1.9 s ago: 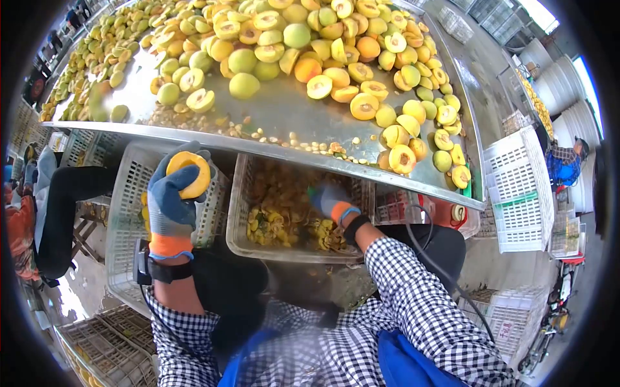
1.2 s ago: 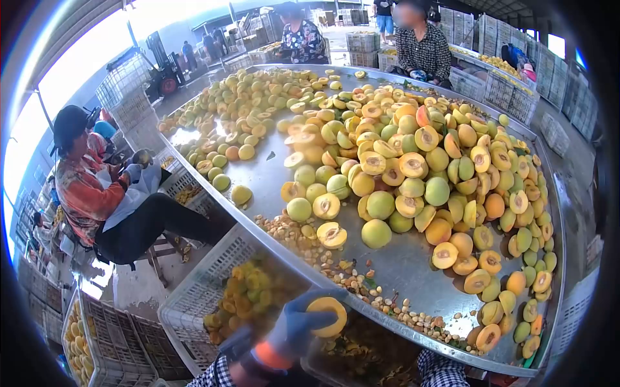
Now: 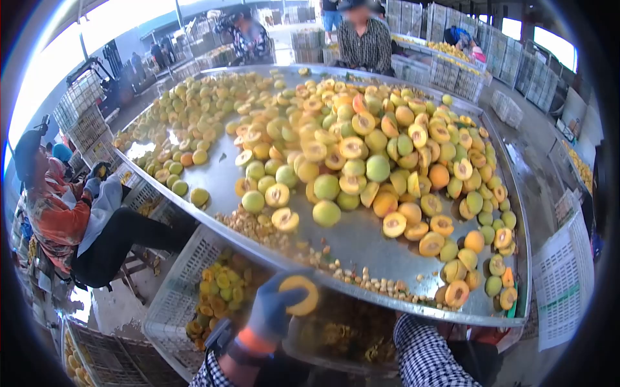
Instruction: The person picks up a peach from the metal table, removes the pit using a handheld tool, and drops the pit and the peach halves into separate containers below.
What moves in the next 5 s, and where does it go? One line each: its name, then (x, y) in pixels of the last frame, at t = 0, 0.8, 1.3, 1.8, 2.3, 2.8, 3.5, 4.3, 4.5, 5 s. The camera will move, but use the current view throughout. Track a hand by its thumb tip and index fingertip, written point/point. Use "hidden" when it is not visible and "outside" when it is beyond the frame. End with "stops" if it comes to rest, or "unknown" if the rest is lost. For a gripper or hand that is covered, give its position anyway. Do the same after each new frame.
wooden-handled pitting tool: hidden (396, 382) (395, 333) (357, 382) (358, 348) (357, 319) (356, 365) (389, 287) (359, 327) (403, 386)
yellow-green peach half: (326, 214) (326, 214) (341, 230) (361, 252) (339, 304) (334, 296) (341, 335) (315, 310) (309, 315) (311, 331)
left hand: (304, 291)/(307, 273) (212, 308)/(222, 294) (343, 224)/(342, 200) (360, 248)/(366, 223) (343, 286)/(355, 279) (324, 268)/(341, 269) (344, 315)/(355, 311) (316, 302)/(327, 285) (302, 302)/(315, 285) (302, 312)/(320, 301)

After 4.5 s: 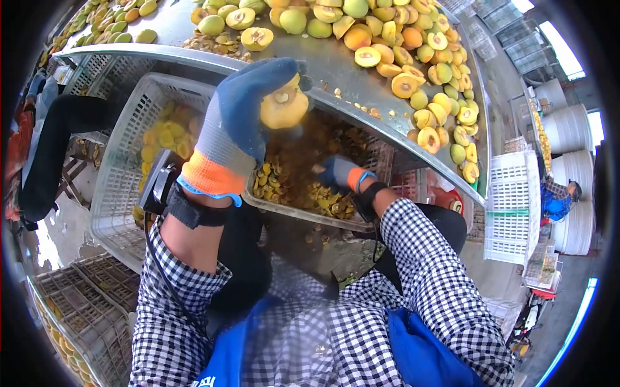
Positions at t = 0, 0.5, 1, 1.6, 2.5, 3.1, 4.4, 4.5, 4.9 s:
wooden-handled pitting tool: (319, 169) (393, 226) (370, 240) (345, 254) (373, 149) (485, 217) (494, 106) (518, 113) (494, 128)
yellow-green peach half: (284, 103) (290, 117) (297, 111) (320, 107) (337, 131) (345, 136) (387, 212) (389, 210) (410, 258)
left hand: (281, 72)/(292, 67) (283, 78)/(301, 79) (303, 70)/(314, 75) (316, 62)/(340, 74) (337, 82)/(361, 101) (354, 89)/(373, 108) (423, 202)/(418, 195) (422, 198)/(419, 191) (436, 251)/(435, 240)
right hand: (313, 171)/(323, 181) (390, 234)/(393, 232) (338, 195)/(340, 194) (346, 264)/(349, 260) (377, 176)/(381, 141) (482, 238)/(474, 223) (490, 121)/(481, 117) (518, 121)/(516, 117) (538, 94)/(537, 93)

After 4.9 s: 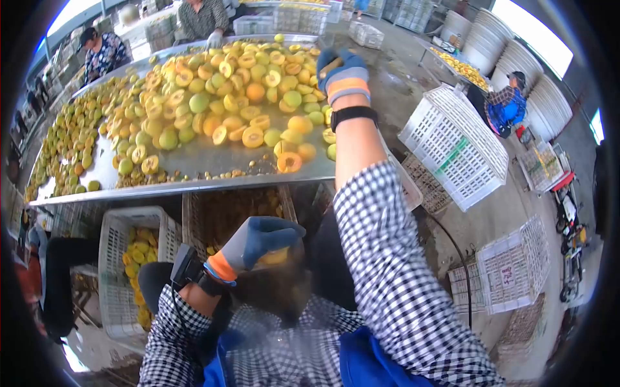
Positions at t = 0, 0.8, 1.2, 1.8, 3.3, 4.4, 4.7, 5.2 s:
wooden-handled pitting tool: (311, 116) (236, 213) (226, 216) (221, 216) hidden (225, 220) (224, 218) (222, 214)
yellow-green peach half: (274, 255) (224, 210) (214, 217) (212, 211) (223, 229) (220, 210) (226, 221) (229, 208)
left hand: (290, 240)/(297, 233) (210, 188)/(230, 188) (200, 191)/(219, 194) (199, 192)/(213, 192) (229, 202)/(232, 211) (215, 183)/(229, 191) (228, 198)/(233, 202) (229, 187)/(236, 187)
right hand: (341, 49)/(339, 50) (239, 224)/(243, 205) (228, 226)/(236, 211) (219, 227)/(227, 216) (225, 244)/(225, 241) (223, 233)/(222, 234) (222, 236)/(227, 241) (226, 227)/(217, 237)

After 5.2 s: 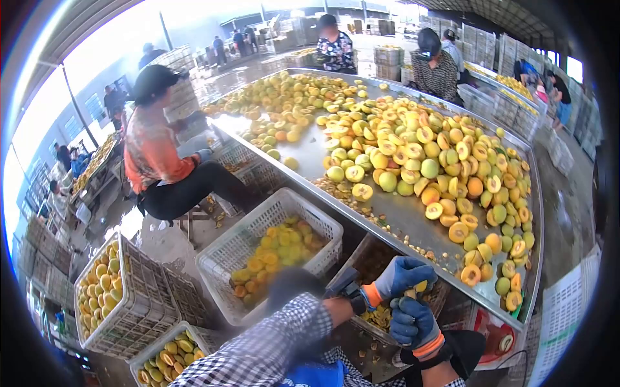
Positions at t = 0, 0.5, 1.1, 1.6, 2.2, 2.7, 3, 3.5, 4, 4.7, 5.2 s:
wooden-handled pitting tool: (406, 286) (410, 284) (419, 286) (440, 266) (434, 274) (412, 272) (410, 278) hidden hidden (409, 292) (401, 304)
yellow-green peach half: (417, 287) (403, 264) hidden hidden hidden hidden hidden hidden hidden hidden hidden
pale yellow peach half: (362, 192) (362, 192) (362, 192) (423, 244) (414, 279) (397, 267) (402, 270) (407, 272) (407, 278) (420, 283) (418, 290)
left hand: (431, 273)/(433, 275) (406, 240)/(417, 257) (358, 185)/(352, 172) (429, 248)/(432, 239) (422, 277)/(418, 275) (399, 246)/(411, 255) (406, 256)/(415, 261) (413, 254)/(420, 263) (422, 263)/(421, 271) (433, 270)/(431, 280) (431, 279)/(429, 290)
right hand: (405, 301)/(393, 304) (402, 293)/(397, 299) (414, 290)/(418, 289) (427, 271)/(432, 259) (426, 282)/(429, 270) (408, 279)/(415, 276) (406, 284)/(413, 285) (407, 280)/(405, 283) (404, 285)/(388, 296) (410, 289)/(396, 304) (401, 297)/(386, 306)

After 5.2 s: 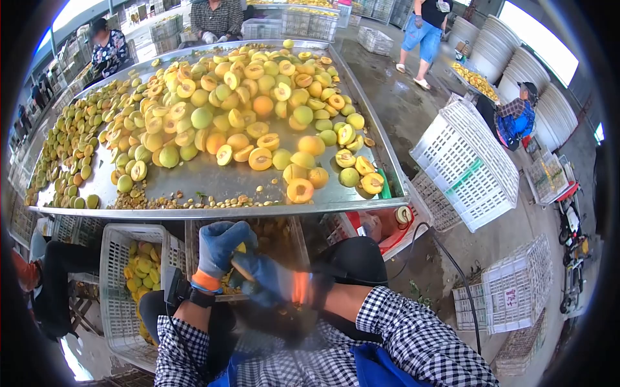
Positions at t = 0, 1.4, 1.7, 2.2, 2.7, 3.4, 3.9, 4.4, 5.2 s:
wooden-handled pitting tool: (242, 268) (299, 195) (293, 196) (259, 212) (235, 215) (225, 227) stops
orange peach half: (300, 191) (301, 189) (289, 187) (236, 234) (214, 219) (211, 224) (208, 226) (210, 224) (222, 222)
left hand: (243, 231)/(250, 241) (293, 186)/(301, 180) (285, 181)/(285, 173) (238, 232)/(243, 215) (208, 212)/(211, 199) (202, 211)/(209, 202) (193, 213)/(203, 203) (210, 212)/(218, 203) (213, 198)/(222, 202)
right hand: (234, 264)/(231, 279) (291, 205)/(296, 197) (284, 206)/(287, 194) (249, 227)/(250, 212) (236, 224)/(237, 214) (225, 234)/(234, 228) (218, 238)/(224, 238) (217, 235)/(220, 238) (217, 238)/(220, 242)

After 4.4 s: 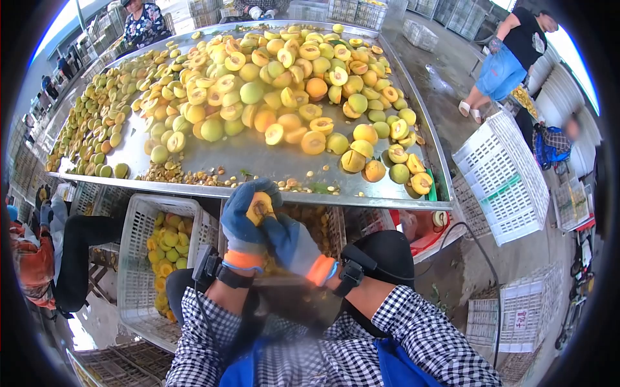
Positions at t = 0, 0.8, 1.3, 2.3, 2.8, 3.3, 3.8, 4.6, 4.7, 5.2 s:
wooden-handled pitting tool: (266, 213) (270, 213) (272, 213) (287, 237) (300, 239) (309, 208) (327, 191) (307, 180) (301, 186) (306, 188)
orange peach half: (260, 208) (273, 207) (271, 200) (288, 214) (248, 202) hidden hidden hidden hidden hidden
greenish-yellow peach half: (274, 134) (274, 134) (274, 134) (274, 134) (274, 134) (274, 134) (278, 166) (286, 200) (280, 206) (275, 205)
left hand: (262, 195)/(270, 187) (266, 181)/(274, 185) (256, 174)/(274, 179) (293, 193)/(301, 205) (232, 178)/(253, 176) (267, 135)/(271, 118) (283, 152)/(275, 150) (278, 185)/(290, 185) (278, 186)/(290, 189) (265, 186)/(280, 181)
right hand: (266, 220)/(265, 222) (267, 224)/(267, 228) (267, 218)/(272, 219) (284, 227)/(272, 252) (295, 244)/(301, 237) (307, 220)/(309, 207) (314, 200)/(320, 182) (290, 200)/(294, 180) (287, 202)/(292, 181) (294, 204)/(295, 188)

